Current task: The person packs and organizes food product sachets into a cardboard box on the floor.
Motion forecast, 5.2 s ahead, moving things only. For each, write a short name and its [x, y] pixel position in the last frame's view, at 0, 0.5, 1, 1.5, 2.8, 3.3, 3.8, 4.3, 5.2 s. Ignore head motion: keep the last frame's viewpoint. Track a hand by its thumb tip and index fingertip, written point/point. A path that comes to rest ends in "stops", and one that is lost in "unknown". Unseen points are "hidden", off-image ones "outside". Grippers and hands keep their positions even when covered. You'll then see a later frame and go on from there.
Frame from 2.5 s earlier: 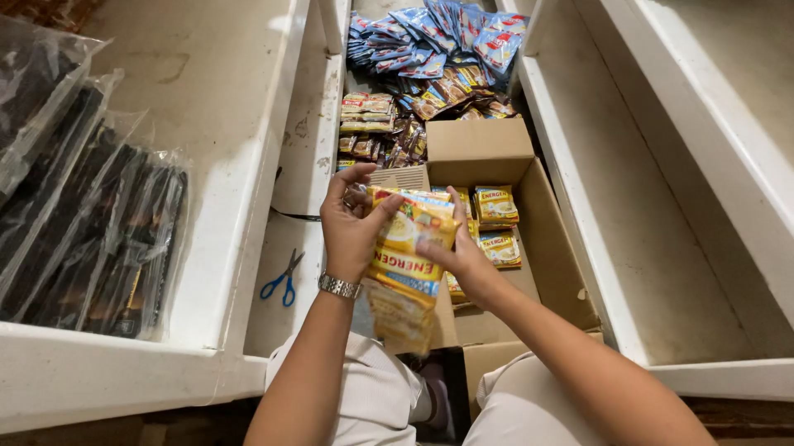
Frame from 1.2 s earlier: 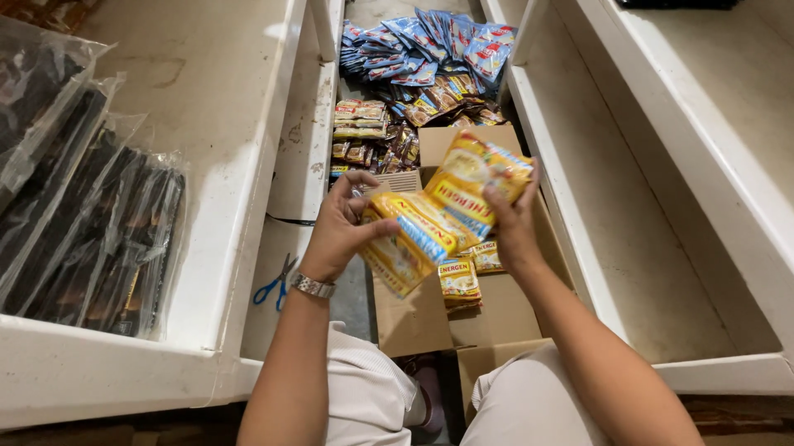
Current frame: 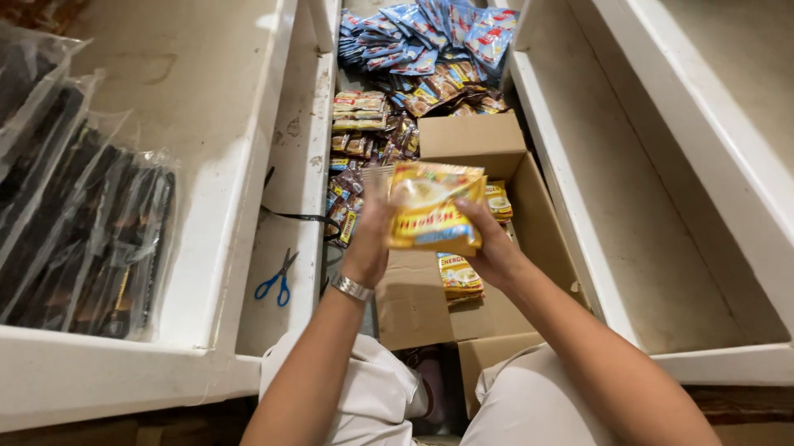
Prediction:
yellow Energen sachet strip: [434, 208] [411, 194] [430, 229] [450, 227] [497, 240] [508, 270] [501, 284] [488, 332] [491, 302]
left hand: [400, 190]/[375, 163] [397, 199]/[406, 184] [420, 212]/[398, 206] [420, 207]/[394, 203] [453, 262]/[428, 218] [441, 284]/[411, 222] [438, 269]/[408, 208] [436, 261]/[404, 197] [488, 298]/[431, 256]
right hand: [461, 201]/[447, 188] [444, 210]/[473, 173] [452, 209]/[444, 199] [481, 203]/[442, 219] [530, 237]/[492, 234] [526, 268]/[508, 267] [516, 277]/[505, 277] [493, 317]/[483, 311] [506, 303]/[497, 281]

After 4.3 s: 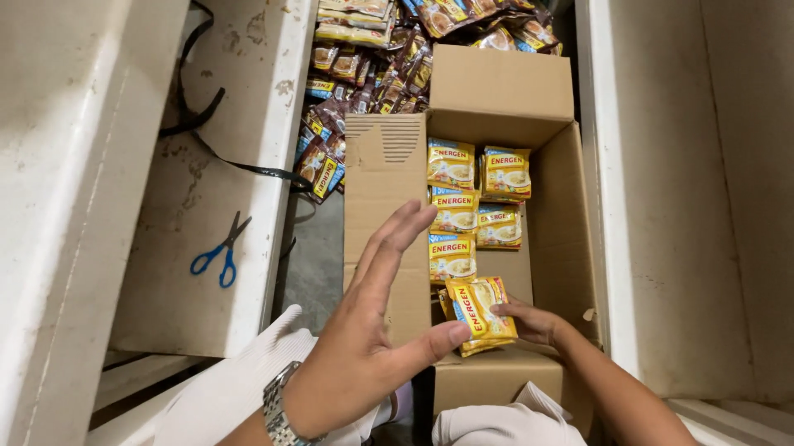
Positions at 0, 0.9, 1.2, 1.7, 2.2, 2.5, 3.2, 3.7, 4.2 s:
yellow Energen sachet strip: [480, 313] [498, 300] [493, 295] [455, 305] [433, 328] stops
yellow Energen sachet: [499, 228] [499, 228] [499, 228] [499, 228] [499, 228] [499, 228] [499, 228] [499, 228] [472, 213]
left hand: [463, 335]/[428, 211] [502, 319]/[438, 243] [483, 295]/[481, 243] [455, 312]/[469, 269] [428, 338]/[444, 302] [437, 303]/[434, 300] [433, 306]/[431, 296] [417, 276]/[425, 242] [427, 197]/[422, 190]
right hand: [492, 309]/[481, 294] [514, 306]/[506, 272] [504, 317]/[502, 285] [472, 325]/[486, 304] [445, 341]/[446, 336] [448, 317]/[453, 306] [455, 306]/[457, 321] [493, 260]/[489, 267] [492, 232]/[499, 237]

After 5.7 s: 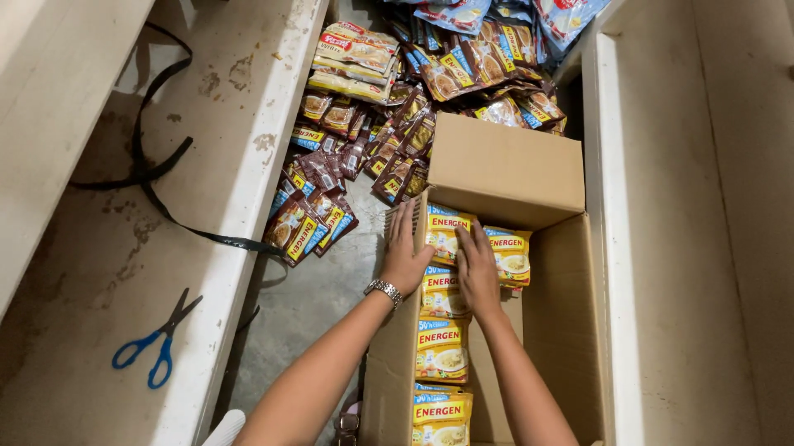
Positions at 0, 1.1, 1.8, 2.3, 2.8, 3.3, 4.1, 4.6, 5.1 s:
brown Energen sachet strip: [308, 221] [305, 210] [301, 200] outside outside outside outside outside outside
left hand: [433, 246]/[409, 199] [301, 234]/[311, 212] [311, 187]/[295, 173] outside outside outside outside outside outside
right hand: [461, 254]/[461, 227] [483, 366]/[481, 334] [481, 439]/[476, 392] outside outside outside outside outside outside/[455, 435]

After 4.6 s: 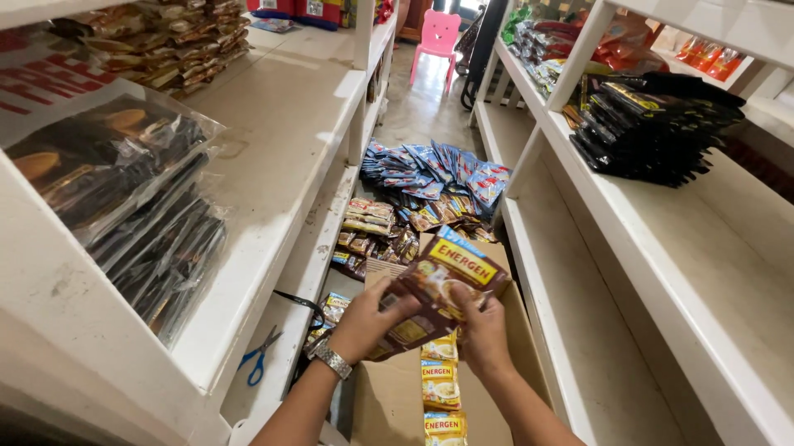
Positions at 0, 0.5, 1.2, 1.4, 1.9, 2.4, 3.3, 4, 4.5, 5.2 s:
brown Energen sachet strip: [440, 287] [420, 304] [415, 313] [401, 303] [414, 303] [480, 290] [468, 320] [397, 339] [397, 343] [434, 326]
left hand: [418, 306]/[405, 292] [419, 309]/[405, 285] [409, 301]/[397, 291] [397, 279]/[365, 256] [409, 295]/[378, 247] [388, 273]/[385, 265] [430, 337]/[431, 338] [386, 279]/[400, 285] [391, 289]/[405, 286] [421, 324]/[392, 281]
right hand: [460, 286]/[452, 282] [464, 286]/[439, 279] [413, 348]/[418, 292] [426, 315]/[421, 300] [436, 313]/[439, 295] [561, 282]/[551, 266] [518, 286]/[535, 270] [429, 360]/[429, 301] [404, 353]/[424, 287] [468, 313]/[481, 280]

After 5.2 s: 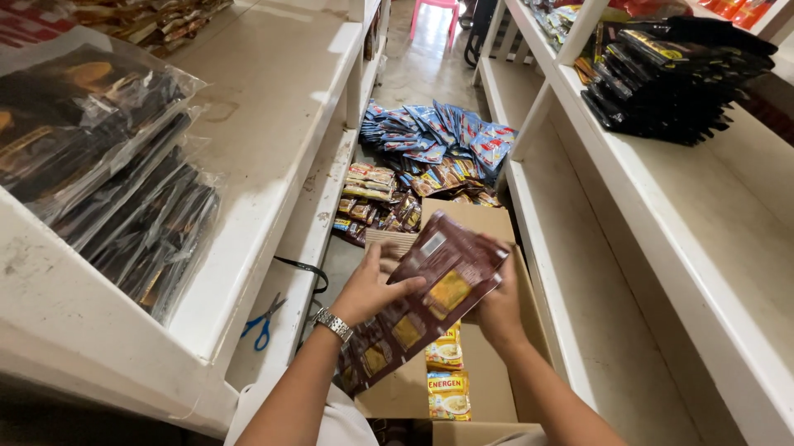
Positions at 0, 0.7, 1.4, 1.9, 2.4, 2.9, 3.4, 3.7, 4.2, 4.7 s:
brown Energen sachet strip: [434, 287] [406, 289] [465, 274] [473, 272] [449, 275] [414, 291] [416, 292] [473, 264] [448, 275] [424, 289]
left hand: [421, 286]/[390, 246] [412, 263]/[396, 244] [341, 224]/[391, 213] [418, 308]/[417, 278] [412, 279]/[409, 271] [409, 264]/[394, 249] [410, 257]/[392, 242] [413, 295]/[410, 276] [404, 288]/[392, 217] [417, 265]/[390, 221]
right hand: [468, 272]/[481, 240] [417, 293]/[438, 250] [503, 248]/[508, 233] [508, 251]/[515, 231] [469, 260]/[519, 229] [446, 297]/[472, 255] [422, 291]/[451, 257] [503, 257]/[516, 240] [477, 265]/[508, 243] [460, 279]/[454, 255]

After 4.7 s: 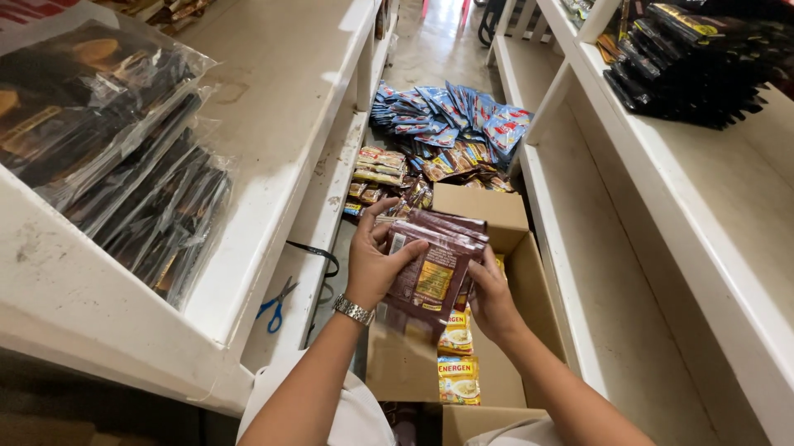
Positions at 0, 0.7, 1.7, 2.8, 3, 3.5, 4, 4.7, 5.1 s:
brown Energen sachet strip: [431, 270] [428, 289] [445, 275] [458, 283] [446, 266] [428, 251] [441, 268] [454, 280] [463, 300]
left hand: [425, 246]/[398, 201] [426, 250]/[401, 210] [425, 237]/[379, 211] [446, 265]/[430, 245] [424, 242]/[433, 236] [411, 238]/[366, 231] [413, 237]/[375, 227] [402, 241]/[390, 246] [447, 270]/[403, 264]
right hand: [467, 261]/[462, 237] [441, 275]/[444, 260] [463, 259]/[464, 249] [508, 248]/[471, 253] [480, 294]/[470, 284] [479, 281]/[473, 270] [490, 319]/[477, 311] [488, 264]/[459, 273] [473, 284]/[456, 291]

